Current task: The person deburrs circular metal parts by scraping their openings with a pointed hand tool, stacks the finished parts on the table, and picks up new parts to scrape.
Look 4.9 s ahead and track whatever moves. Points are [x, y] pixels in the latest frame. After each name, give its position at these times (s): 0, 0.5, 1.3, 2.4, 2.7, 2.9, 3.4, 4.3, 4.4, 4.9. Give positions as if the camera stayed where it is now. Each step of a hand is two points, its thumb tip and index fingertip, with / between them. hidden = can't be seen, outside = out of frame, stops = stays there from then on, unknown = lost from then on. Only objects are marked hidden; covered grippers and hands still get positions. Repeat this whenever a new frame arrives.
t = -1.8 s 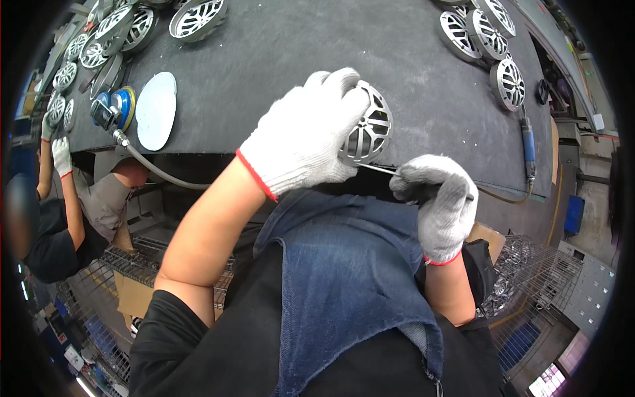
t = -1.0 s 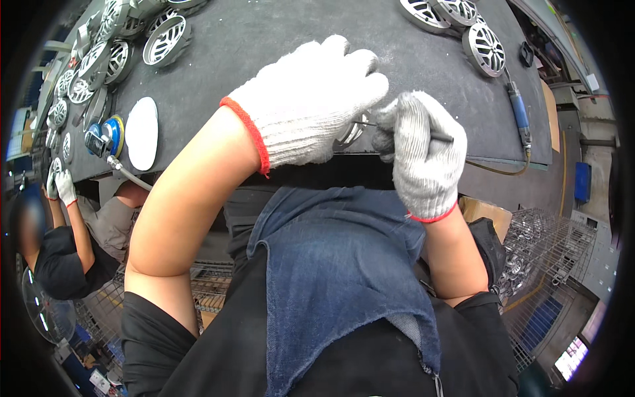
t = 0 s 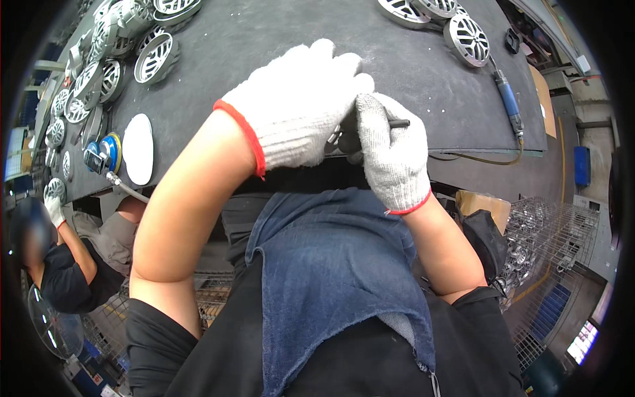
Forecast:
round slotted metal part: [329, 123] [330, 123] [333, 121] [319, 117] [324, 120] [325, 123] [324, 125] [339, 118] [346, 111] [360, 105]
thin pointed scraping tool: [355, 126] [362, 137] [369, 138] [358, 157] [364, 168] [357, 181] [342, 159] [363, 162] [368, 165] [364, 154]
left hand: [326, 132]/[350, 94] [319, 131]/[343, 91] [320, 124]/[342, 87] [298, 93]/[282, 75] [317, 90]/[307, 79] [317, 94]/[313, 82] [315, 101]/[314, 83] [362, 87]/[350, 68] [376, 87]/[366, 71] [392, 90]/[385, 82]
right hand: [365, 98]/[350, 114] [364, 111]/[352, 124] [379, 114]/[359, 127] [378, 184]/[361, 175] [381, 201]/[365, 187] [350, 219]/[349, 201] [319, 166]/[327, 156] [348, 185]/[362, 181] [360, 196]/[370, 190] [355, 202]/[375, 192]

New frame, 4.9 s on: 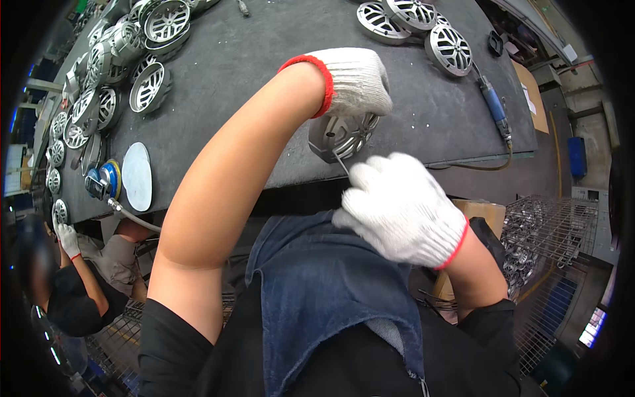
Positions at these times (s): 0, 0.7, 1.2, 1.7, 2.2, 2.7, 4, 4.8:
round slotted metal part: [344, 126] [325, 133] [294, 132] [298, 139] [308, 127] [270, 153] [264, 150] [279, 149]
thin pointed scraping tool: [349, 175] [341, 183] [321, 185] [324, 179] [327, 180] [309, 189] [288, 183] [308, 192]
left hand: [373, 109]/[368, 101] [351, 102]/[349, 93] [309, 113]/[279, 107] [316, 131]/[278, 130] [334, 107]/[296, 107] [258, 150]/[247, 148] [238, 141]/[238, 147] [290, 107]/[283, 114]
right hand: [342, 221]/[362, 210] [334, 222]/[348, 211] [311, 219]/[331, 211] [315, 218]/[332, 208] [324, 218]/[339, 209] [301, 230]/[317, 219] [274, 223]/[286, 214] [301, 230]/[312, 222]

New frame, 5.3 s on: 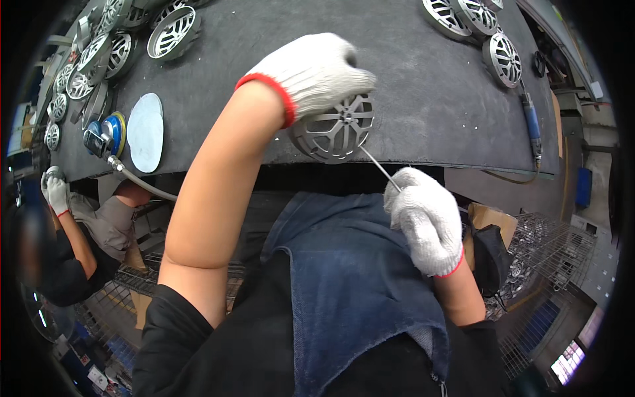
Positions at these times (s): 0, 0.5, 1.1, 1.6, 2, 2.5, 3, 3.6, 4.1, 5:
round slotted metal part: [333, 121] [342, 107] [347, 127] [354, 105] [353, 92] [333, 117] [318, 118] [338, 123] [349, 112] [348, 128]
thin pointed scraping tool: [391, 180] [368, 164] [373, 163] [382, 152] [389, 141] [355, 170] [347, 169] [386, 162] [388, 139] [383, 147]
left hand: [373, 79]/[342, 76] [382, 90]/[357, 77] [387, 88]/[365, 80] [393, 91]/[378, 75] [395, 99]/[380, 80] [379, 94]/[356, 78] [349, 83]/[330, 66] [373, 93]/[352, 75] [389, 75]/[376, 68] [388, 88]/[367, 74]
right hand: [393, 224]/[394, 218] [355, 210]/[376, 201] [362, 203]/[372, 193] [367, 189]/[380, 182] [380, 172]/[386, 153] [336, 201]/[356, 200] [330, 207]/[346, 202] [390, 170]/[386, 146] [401, 163]/[396, 146] [387, 176]/[388, 166]

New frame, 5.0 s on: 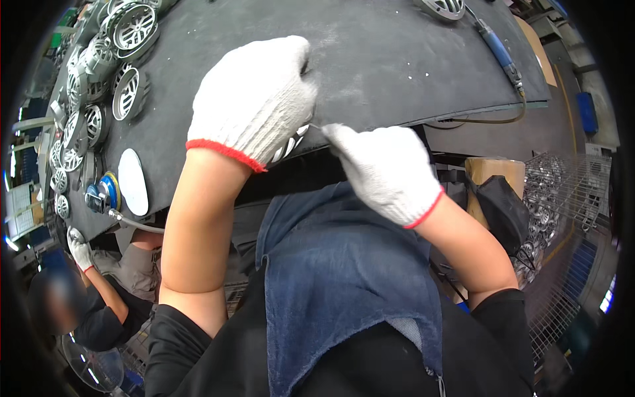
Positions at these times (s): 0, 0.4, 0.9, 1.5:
round slotted metal part: [283, 125] [273, 131] [273, 139] [271, 99]
thin pointed scraping tool: [325, 131] [314, 160] [306, 168] [317, 126]
left hand: [306, 73]/[285, 68] [284, 87]/[264, 90] [276, 99]/[258, 100] [284, 65]/[253, 25]
right hand: [339, 158]/[337, 147] [325, 181]/[323, 166] [314, 189]/[313, 170] [326, 142]/[322, 126]

